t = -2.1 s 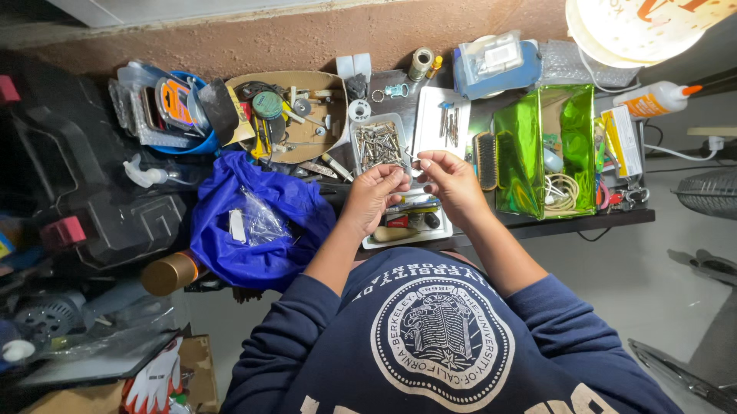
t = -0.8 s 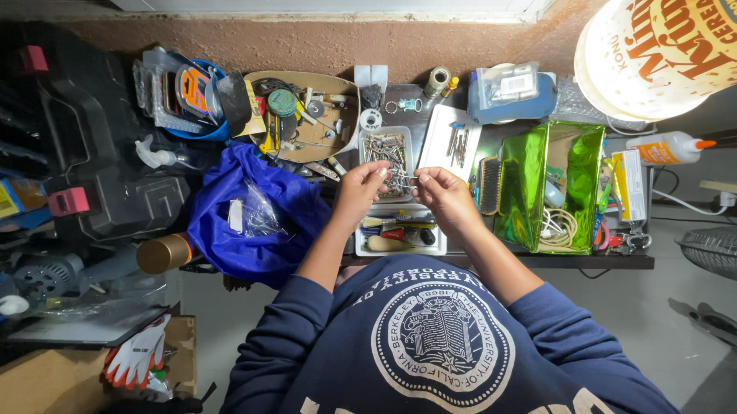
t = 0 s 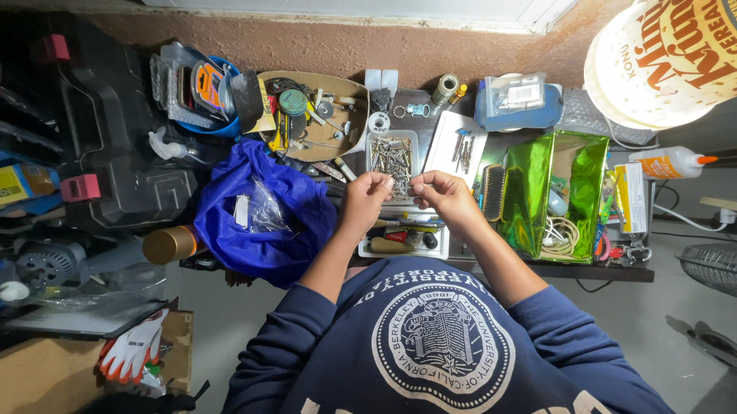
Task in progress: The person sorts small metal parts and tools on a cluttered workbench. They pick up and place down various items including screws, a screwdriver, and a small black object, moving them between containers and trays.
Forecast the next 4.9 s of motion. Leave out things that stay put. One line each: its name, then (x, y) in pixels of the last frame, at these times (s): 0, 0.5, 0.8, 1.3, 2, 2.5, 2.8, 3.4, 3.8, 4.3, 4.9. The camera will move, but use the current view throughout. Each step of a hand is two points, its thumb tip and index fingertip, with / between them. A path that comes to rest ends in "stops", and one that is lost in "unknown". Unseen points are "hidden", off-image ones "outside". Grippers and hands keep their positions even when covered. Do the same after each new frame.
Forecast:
small metal bit: (402, 184) (397, 192) (400, 192) (399, 192) (394, 198) (391, 198) (388, 197) (389, 201) (391, 203) (394, 201) (391, 192)
left hand: (390, 181)/(392, 180) (386, 182)/(390, 193) (391, 192)/(389, 191) (395, 196)/(395, 195) (390, 206)/(393, 205) (387, 207)/(390, 203) (386, 205)/(388, 202) (384, 208)/(388, 203) (385, 208)/(389, 204) (385, 206)/(389, 203) (384, 193)/(385, 192)
right hand: (412, 186)/(411, 182) (406, 194)/(405, 189) (406, 193)/(405, 189) (402, 186)/(400, 183) (394, 200)/(399, 192) (390, 197)/(394, 189) (390, 195)/(390, 198) (387, 202)/(394, 195) (385, 211)/(394, 196) (390, 204)/(391, 192) (389, 200)/(391, 185)

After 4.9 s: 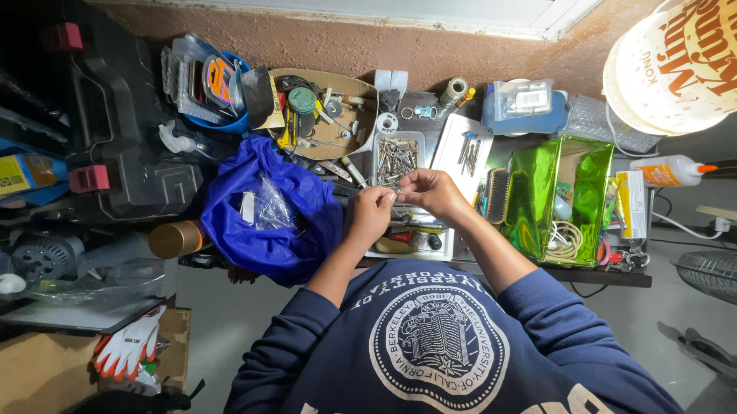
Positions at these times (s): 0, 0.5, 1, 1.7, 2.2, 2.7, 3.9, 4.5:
clear plastic sleeve: (396, 200) (391, 203) (394, 209) (370, 191) hidden hidden hidden hidden
left hand: (391, 193)/(393, 193) (377, 192)/(381, 189) (392, 195)/(393, 194) (367, 193)/(367, 186) (352, 140)/(354, 130) (358, 151)/(362, 152) (353, 117)/(353, 112) (347, 114)/(347, 116)
right hand: (397, 201)/(399, 185) (406, 176)/(412, 167) (399, 215)/(397, 210) (404, 182)/(406, 177) (402, 192)/(402, 186) (388, 178)/(389, 169) (421, 197)/(422, 191) (415, 191)/(415, 186)

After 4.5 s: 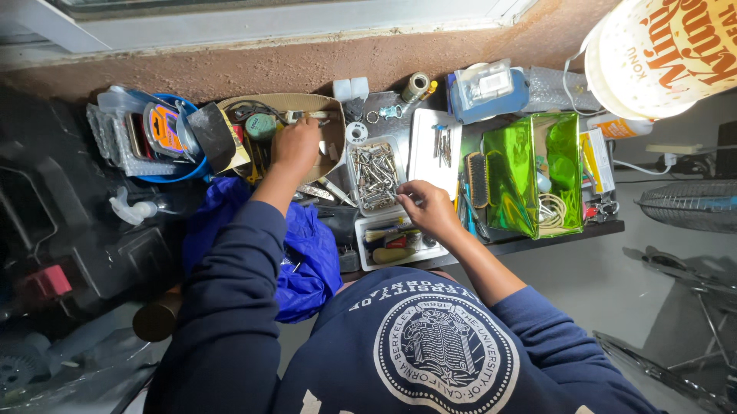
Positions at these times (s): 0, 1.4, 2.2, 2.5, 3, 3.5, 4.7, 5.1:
slim metal rod tool: hidden (389, 203) (386, 208) (422, 224) (490, 186) (608, 188) hidden hidden
left hand: (309, 130)/(310, 131) (378, 215)/(373, 203) (370, 218)/(368, 209) (413, 214)/(413, 204) (394, 207)/(391, 193) (460, 247)/(444, 266) (402, 240)/(400, 234) (335, 265)/(335, 256)
right hand: (400, 197)/(398, 191) (416, 203)/(414, 200) (414, 213)/(411, 206) (424, 246)/(422, 234) (478, 212)/(477, 201) (595, 205)/(594, 199) (377, 204)/(372, 197) (287, 179)/(294, 175)

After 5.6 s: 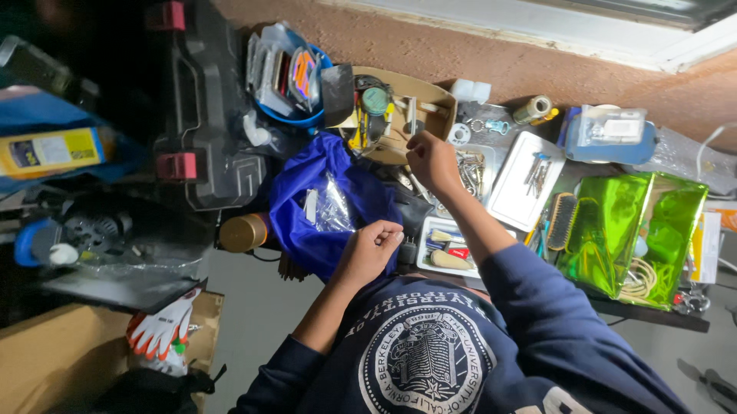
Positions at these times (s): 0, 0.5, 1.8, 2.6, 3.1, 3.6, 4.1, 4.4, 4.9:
white-tipped rotary bit: (411, 116) (454, 201) (452, 234) hidden hidden hidden hidden hidden hidden
left hand: (402, 235)/(402, 230) (467, 210)/(467, 209) (440, 230)/(442, 231) (388, 231)/(389, 230) (389, 228)/(391, 228) (389, 231)/(392, 229) (391, 241)/(393, 238) (391, 239)/(392, 237) (394, 236)/(394, 235)
right hand: (411, 154)/(409, 144) (480, 238)/(478, 222) (490, 216)/(493, 214) (396, 126)/(398, 112) (396, 119)/(396, 111) (394, 118)/(395, 116) (395, 130)/(396, 131) (396, 125)/(397, 122) (377, 116)/(381, 100)

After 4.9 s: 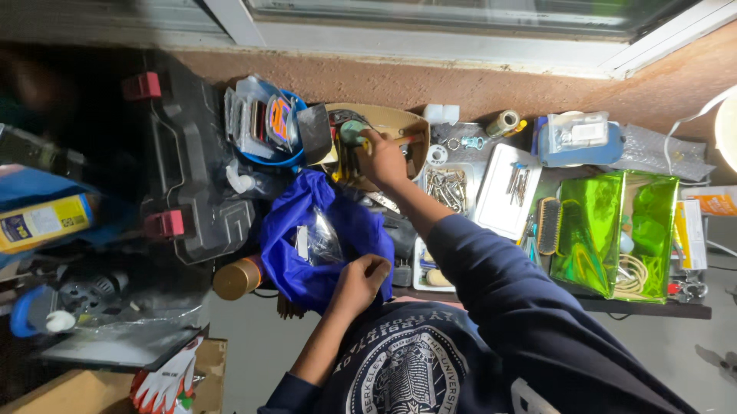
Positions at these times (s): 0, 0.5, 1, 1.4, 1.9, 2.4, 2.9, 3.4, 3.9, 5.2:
green round abrasive wheel: (352, 131) (368, 132) (385, 134) stops
yellow utility knife: (341, 159) (341, 159) (340, 144) (370, 161) (464, 212) (536, 273) (694, 266) (709, 263) hidden hidden
left hand: (389, 265)/(389, 264) (384, 268)/(385, 266) (393, 266)/(394, 266) (391, 263)/(392, 261) (437, 253)/(441, 244) (527, 265)/(526, 260) (550, 300)/(549, 291) (564, 299)/(561, 292) (472, 247)/(473, 237) (375, 254)/(372, 242)
right hand: (358, 151)/(360, 134) (365, 149)/(376, 129) (329, 166)/(348, 158) (372, 169)/(380, 163) (472, 233)/(466, 220) (538, 297)/(536, 274) (672, 275)/(691, 269) (693, 280)/(701, 277) (487, 235)/(483, 225) (392, 160)/(394, 144)

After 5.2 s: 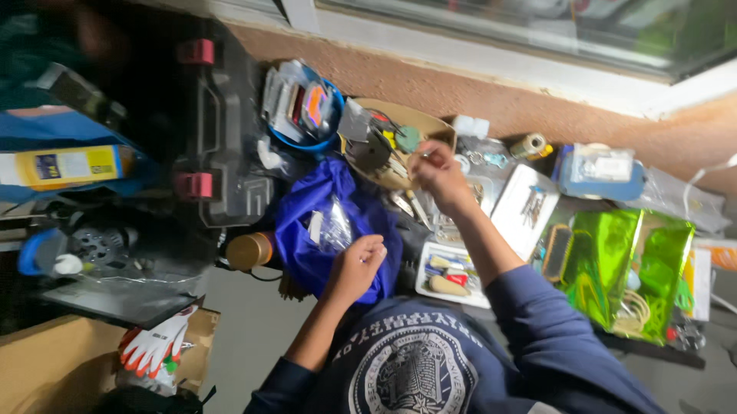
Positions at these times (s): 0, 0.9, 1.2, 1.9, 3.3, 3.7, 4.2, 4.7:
small rotary shank bit: (424, 156) (457, 273) (458, 266) hidden hidden hidden hidden hidden
black cutting disc: (371, 153) (371, 153) (371, 153) (371, 153) (362, 139) hidden hidden hidden
gray sandpaper piece: (355, 121) (355, 121) (355, 121) (355, 121) (355, 121) (355, 121) (355, 121) (380, 128)
left hand: (382, 251)/(381, 239) (452, 279)/(453, 269) (447, 273)/(448, 263) (392, 249)/(391, 240) (373, 202)/(346, 174) (358, 220)/(337, 195) (365, 174)/(370, 164) (374, 153)/(370, 139)
right hand: (413, 163)/(418, 148) (459, 284)/(476, 274) (469, 270)/(477, 262) (371, 172)/(377, 156) (372, 160)/(366, 149) (326, 136)/(314, 131) (437, 228)/(433, 218) (438, 218)/(436, 209)

